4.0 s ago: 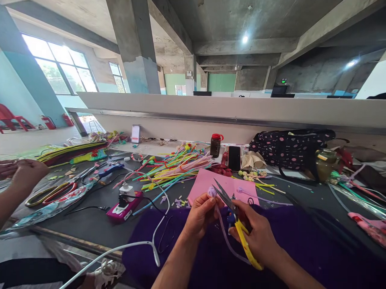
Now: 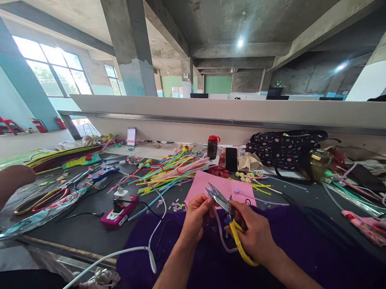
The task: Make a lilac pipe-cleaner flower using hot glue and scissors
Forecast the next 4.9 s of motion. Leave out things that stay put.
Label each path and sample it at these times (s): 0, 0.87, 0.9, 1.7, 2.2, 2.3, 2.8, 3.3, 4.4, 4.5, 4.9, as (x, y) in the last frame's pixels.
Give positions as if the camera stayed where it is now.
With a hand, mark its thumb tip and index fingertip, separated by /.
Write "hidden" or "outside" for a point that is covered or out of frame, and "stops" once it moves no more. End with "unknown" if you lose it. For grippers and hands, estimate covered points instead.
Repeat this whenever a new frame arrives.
scissors with yellow and red handles: (233, 217) (233, 217) (233, 217) (244, 215) (234, 218) (234, 218) (234, 218) (235, 218) (272, 242) (277, 240) (279, 241)
lilac pipe-cleaner flower: (217, 217) (217, 217) (217, 217) (210, 218) (208, 220) (208, 219) (208, 219) (208, 220) (205, 223) (206, 224) (215, 233)
left hand: (212, 199)/(214, 206) (212, 198)/(214, 205) (212, 198)/(214, 205) (210, 200)/(211, 204) (210, 202)/(209, 207) (210, 202)/(210, 208) (210, 202)/(209, 209) (210, 201)/(210, 207) (205, 202)/(209, 208) (206, 201)/(210, 208) (220, 215)/(219, 216)
right hand: (229, 226)/(231, 204) (230, 226)/(231, 203) (230, 225)/(231, 203) (236, 220)/(233, 200) (231, 232)/(231, 207) (231, 232)/(231, 206) (229, 232)/(230, 206) (231, 230)/(230, 206) (285, 243)/(277, 223) (289, 242)/(280, 223) (304, 248)/(282, 225)

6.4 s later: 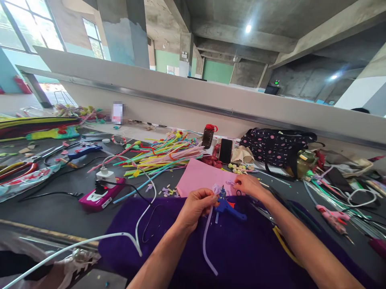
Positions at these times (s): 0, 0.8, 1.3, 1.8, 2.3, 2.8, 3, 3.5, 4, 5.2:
lilac pipe-cleaner flower: (210, 214) (210, 211) (209, 212) (209, 211) (207, 208) (208, 206) (208, 208) (211, 214) (217, 216) (215, 209)
lilac pipe-cleaner flower: (232, 184) (235, 179) (230, 165) (225, 175) stops
left hand: (217, 196)/(215, 201) (218, 195)/(212, 200) (215, 193)/(213, 199) (216, 193)/(213, 199) (207, 188)/(210, 187) (208, 191)/(209, 186) (208, 190)/(209, 188) (218, 203)/(217, 204) (226, 213)/(225, 216) (211, 197)/(213, 204)
right hand: (235, 184)/(237, 184) (232, 183)/(233, 186) (234, 167)/(233, 168) (227, 176)/(227, 174) (213, 200)/(213, 205) (208, 198)/(208, 203) (209, 200)/(208, 204) (224, 203)/(221, 199) (228, 220)/(220, 202) (213, 203)/(211, 211)

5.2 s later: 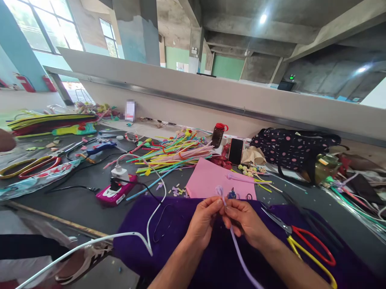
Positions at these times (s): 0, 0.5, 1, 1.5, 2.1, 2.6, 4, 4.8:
lilac pipe-cleaner flower: (227, 214) (226, 217) (222, 210) (221, 207) (226, 227) (231, 236) (227, 229) (230, 231)
left hand: (222, 201)/(225, 208) (224, 203)/(226, 203) (220, 198)/(221, 198) (216, 195)/(217, 197) (229, 214)/(230, 218) (234, 223)/(236, 225) (230, 214)/(231, 211) (232, 215)/(232, 217)
right hand: (225, 208)/(223, 216) (223, 211)/(226, 224) (226, 223)/(229, 234) (241, 221)/(243, 234) (243, 211)/(235, 201) (237, 223)/(233, 226) (237, 217)/(235, 218) (229, 220)/(229, 229)

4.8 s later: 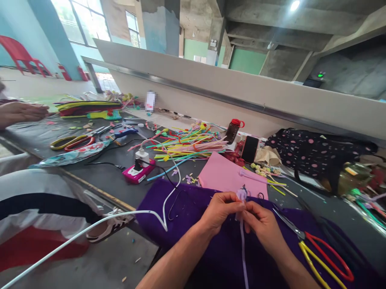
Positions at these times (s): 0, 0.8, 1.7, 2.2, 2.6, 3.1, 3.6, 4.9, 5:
lilac pipe-cleaner flower: (242, 220) (228, 217) (232, 216) (229, 226) (232, 216) (239, 211) stops
small pipe-cleaner snippet: hidden hidden (188, 172) (199, 181) (219, 175) (241, 194) (244, 197) stops
left hand: (247, 205)/(245, 208) (226, 213)/(235, 217) (220, 227)/(233, 223) (230, 223)/(237, 223) (235, 206)/(236, 209) (239, 193)/(237, 197) (244, 197)/(240, 199) stops
right hand: (242, 211)/(241, 218) (210, 181)/(206, 180) (189, 172)/(188, 171) (205, 181)/(204, 184) (219, 178)/(219, 178) (246, 196)/(244, 197) (249, 200)/(247, 201) (252, 194)/(245, 198) (252, 194)/(244, 197)

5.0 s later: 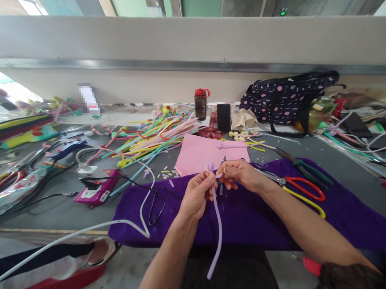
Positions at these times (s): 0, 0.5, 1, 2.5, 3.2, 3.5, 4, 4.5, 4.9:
lilac pipe-cleaner flower: (215, 195) (217, 198) (216, 197) (206, 196) stops
blue hot glue gun: (223, 167) (223, 167) (223, 167) (226, 176) (234, 181) stops
left hand: (215, 176)/(214, 182) (219, 179)/(217, 184) (218, 180)/(218, 186) (205, 173)/(206, 182) (200, 172)/(202, 180) stops
right hand: (223, 171)/(218, 176) (222, 181)/(223, 183) (222, 180)/(223, 183) (234, 183)/(234, 178) (237, 200)/(227, 192) unknown

